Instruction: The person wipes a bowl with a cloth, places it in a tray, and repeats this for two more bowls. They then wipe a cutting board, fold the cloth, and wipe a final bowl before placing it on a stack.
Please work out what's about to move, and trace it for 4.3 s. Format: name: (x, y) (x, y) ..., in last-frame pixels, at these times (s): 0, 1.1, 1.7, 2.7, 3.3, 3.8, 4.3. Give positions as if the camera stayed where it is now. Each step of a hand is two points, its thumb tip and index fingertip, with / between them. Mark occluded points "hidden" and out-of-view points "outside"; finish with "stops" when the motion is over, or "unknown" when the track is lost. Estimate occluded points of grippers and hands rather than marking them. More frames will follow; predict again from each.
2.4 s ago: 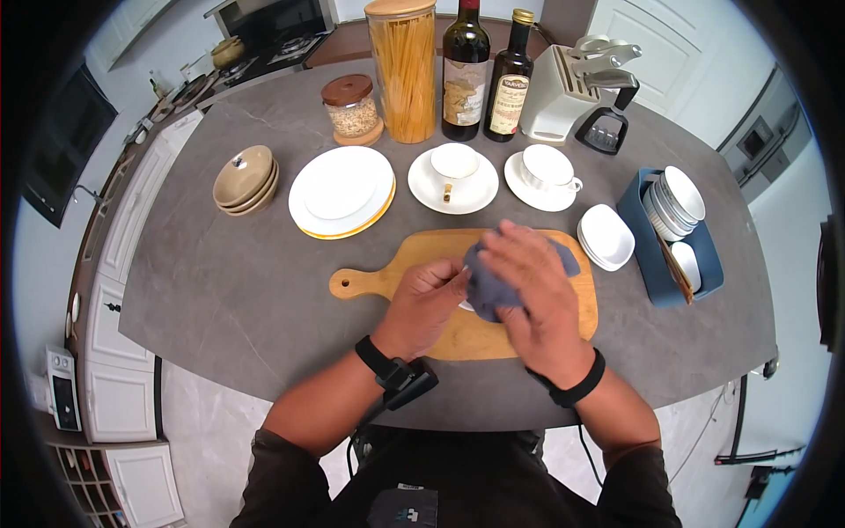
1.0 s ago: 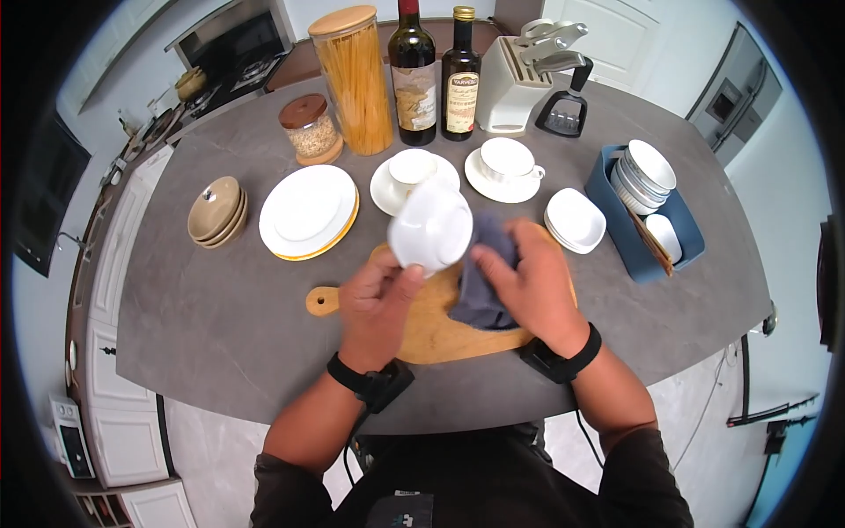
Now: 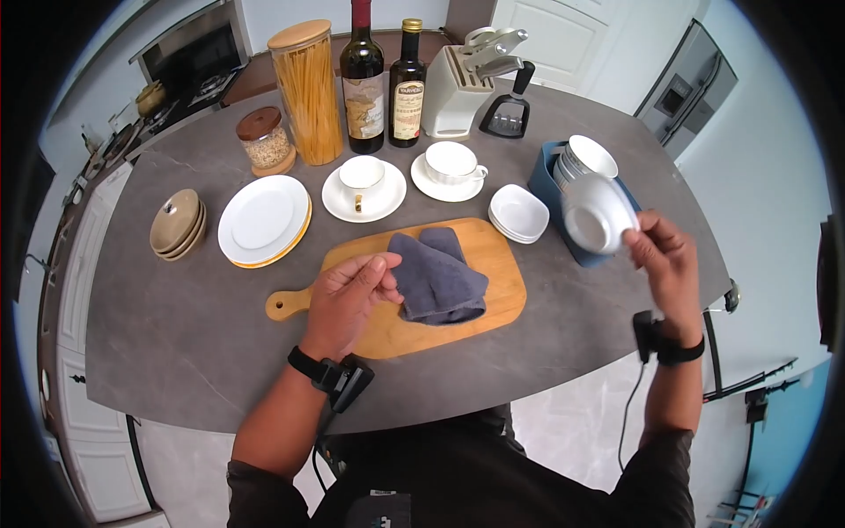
grey-blue cloth: (437, 276) (437, 276) (437, 276) (427, 279) (384, 301) (402, 314) (395, 328)
small white squarish bowl: (519, 211) (519, 211) (513, 209) (355, 274) (367, 286) (364, 272) (367, 272)
left hand: (376, 261)/(398, 261) (373, 262)/(391, 263) (371, 260)/(387, 263) (293, 237)/(371, 220) (351, 252)/(397, 242) (374, 273)/(381, 235) (343, 267)/(384, 236)
right hand: (627, 235)/(625, 231) (622, 220)/(623, 214) (518, 239)/(522, 239) (417, 298)/(416, 264) (381, 311)/(367, 290) (388, 328)/(376, 300) (390, 332)/(364, 293)

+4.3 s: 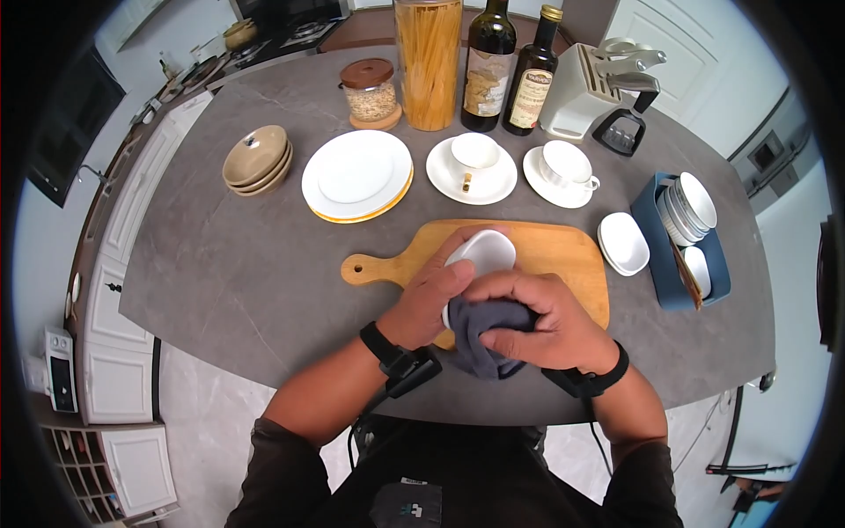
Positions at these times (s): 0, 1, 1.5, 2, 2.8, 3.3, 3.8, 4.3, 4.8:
grey-blue cloth: (486, 330) (510, 272) (514, 254) (492, 263) (524, 291) stops
small white squarish bowl: (479, 267) (477, 247) (477, 242) (471, 228) (471, 242) (558, 256) (736, 256) (703, 268) (699, 271)
left hand: (460, 258)/(499, 230) (470, 265)/(472, 204) (477, 255)/(485, 219) (436, 219)/(450, 198) (445, 210)/(465, 226) (452, 230)/(477, 240) (473, 235)/(480, 248) (480, 240)/(479, 252) (480, 243)/(478, 252)
right hand: (488, 339)/(472, 291) (501, 266)/(518, 247) (507, 270)/(521, 240) (494, 290)/(494, 258) (517, 276)/(533, 233) (591, 251)/(586, 240) (753, 264)/(750, 259) (719, 278)/(724, 278) (732, 266)/(736, 267)

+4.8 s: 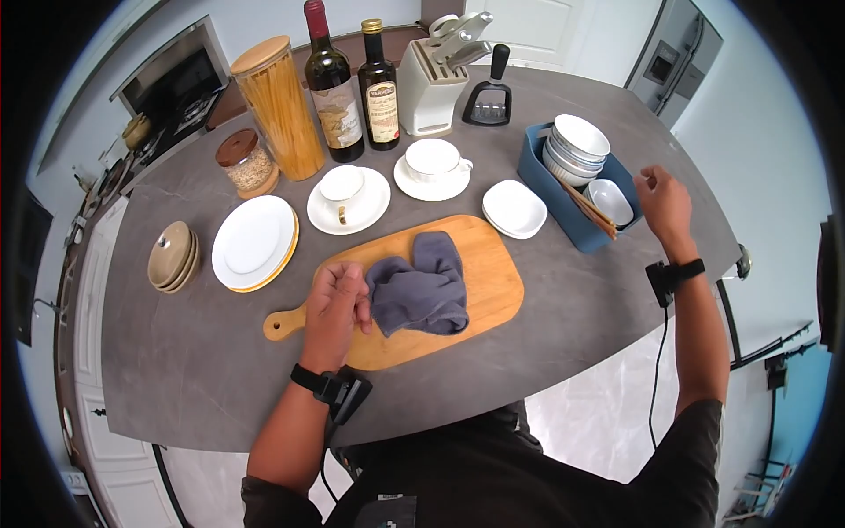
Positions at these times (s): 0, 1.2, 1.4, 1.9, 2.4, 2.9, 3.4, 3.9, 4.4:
grey-blue cloth: (421, 289) (421, 289) (421, 289) (421, 289) (428, 287) (440, 262) (417, 282) (412, 279) (403, 289)
small white squarish bowl: (515, 207) (513, 210) (464, 212) (349, 276) (337, 274) (339, 278) (366, 303) (371, 299) (362, 302)
left hand: (352, 267)/(359, 275) (353, 269)/(357, 270) (332, 266)/(354, 272) (325, 293)/(346, 240) (287, 267)/(345, 236) (284, 271)/(348, 239) (323, 271)/(385, 262) (335, 269)/(396, 253) (328, 263)/(392, 257)
right hand: (638, 182)/(644, 180) (517, 235)/(521, 223) (479, 253)/(485, 238) (369, 327)/(363, 311) (448, 240)/(460, 227) (465, 213)/(457, 216) (396, 344)/(381, 313) (382, 347)/(389, 324) (378, 355)/(379, 337)

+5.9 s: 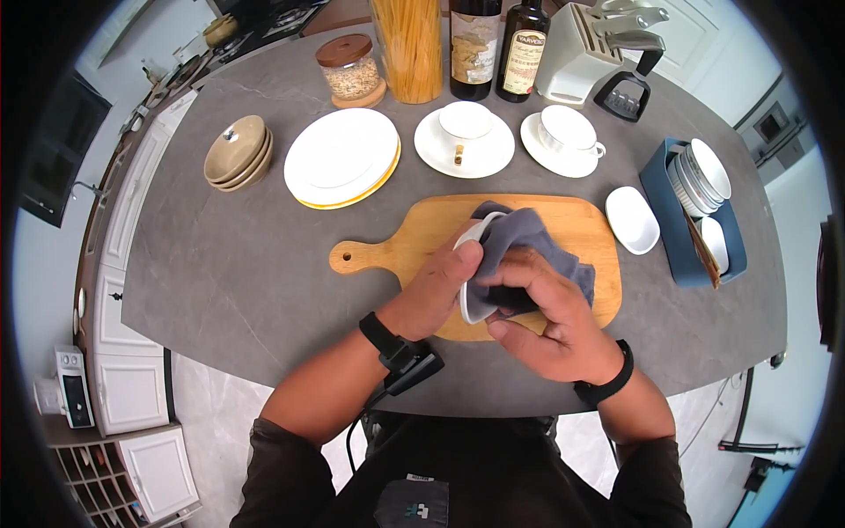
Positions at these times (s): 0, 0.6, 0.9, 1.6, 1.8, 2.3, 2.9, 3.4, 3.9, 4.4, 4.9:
grey-blue cloth: (526, 251) (521, 250) (526, 238) (529, 252) (555, 243) (523, 272) (515, 275) (513, 275) (535, 272) (540, 274) (540, 267)
small white squarish bowl: (477, 268) (483, 279) (501, 281) (502, 280) (521, 282) (469, 248) (470, 240) (468, 242) (481, 251) (488, 260) (492, 274)
left hand: (469, 237)/(515, 234) (495, 279)/(522, 238) (522, 315)/(524, 239) (526, 319)/(518, 237) (493, 258)/(507, 229) (419, 194)/(468, 203) (400, 191)/(458, 193) (404, 192)/(460, 199) (414, 193)/(469, 201) (439, 201)/(486, 215) (448, 210)/(485, 231)
right hand: (494, 329)/(484, 282) (503, 317)/(508, 264) (527, 267)/(531, 235) (525, 292)/(524, 264) (543, 283)/(547, 254) (515, 304)/(517, 283) (517, 290)/(506, 293) (533, 270)/(528, 287) (533, 253)/(542, 283) (549, 247)/(546, 281) (565, 239)/(524, 231)

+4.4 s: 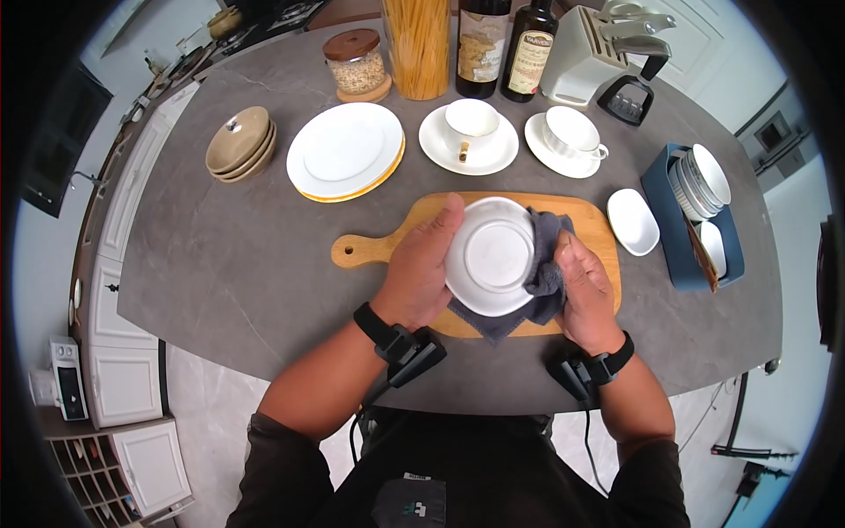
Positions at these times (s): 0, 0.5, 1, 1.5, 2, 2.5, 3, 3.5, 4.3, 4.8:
grey-blue cloth: (544, 271) (543, 264) (544, 255) (537, 284) (522, 248) (521, 254) (548, 260) stops
small white squarish bowl: (492, 256) (496, 270) (506, 286) (490, 249) (482, 243) (478, 243) (477, 237) (499, 271) (714, 247) (715, 248)
left hand: (445, 196)/(491, 212) (453, 205)/(489, 227) (492, 222)/(519, 252) (445, 195)/(489, 210) (448, 196)/(488, 209) (443, 194)/(480, 203) (418, 180)/(471, 192) (444, 186)/(484, 220) (467, 206)/(458, 249) (468, 207)/(458, 248)
right hand: (553, 244)/(549, 278) (568, 237)/(527, 229) (564, 224)/(533, 247) (565, 219)/(543, 242) (494, 308)/(482, 279) (501, 309)/(502, 292) (552, 243)/(583, 212) (542, 291)/(531, 296) (728, 246)/(732, 249) (732, 240)/(734, 238)

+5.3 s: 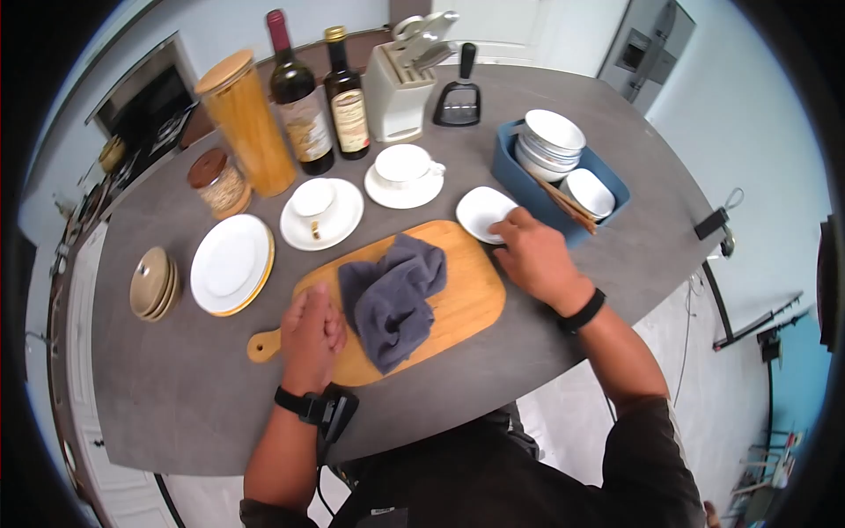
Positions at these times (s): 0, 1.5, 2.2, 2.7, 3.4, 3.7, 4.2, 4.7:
grey-blue cloth: (392, 296) (376, 303) (354, 359) (363, 347) (370, 339) (355, 348) (368, 343) (365, 310)
small white squarish bowl: (486, 214) (318, 297) (348, 309) (346, 305) (346, 305) stops
left hand: (318, 282)/(325, 316) (264, 289)/(314, 250) (307, 289)/(354, 280) (320, 298)/(352, 270) (309, 292)/(349, 268) (306, 292)/(356, 283) (316, 294)/(353, 272) (333, 317)/(350, 263)
right hand: (504, 248)/(501, 236) (393, 281)/(394, 264) (369, 335)/(341, 315) (361, 308)/(359, 302) (371, 310)/(356, 289) (353, 343)/(328, 324) (363, 306)/(353, 291) (352, 265)/(351, 242)

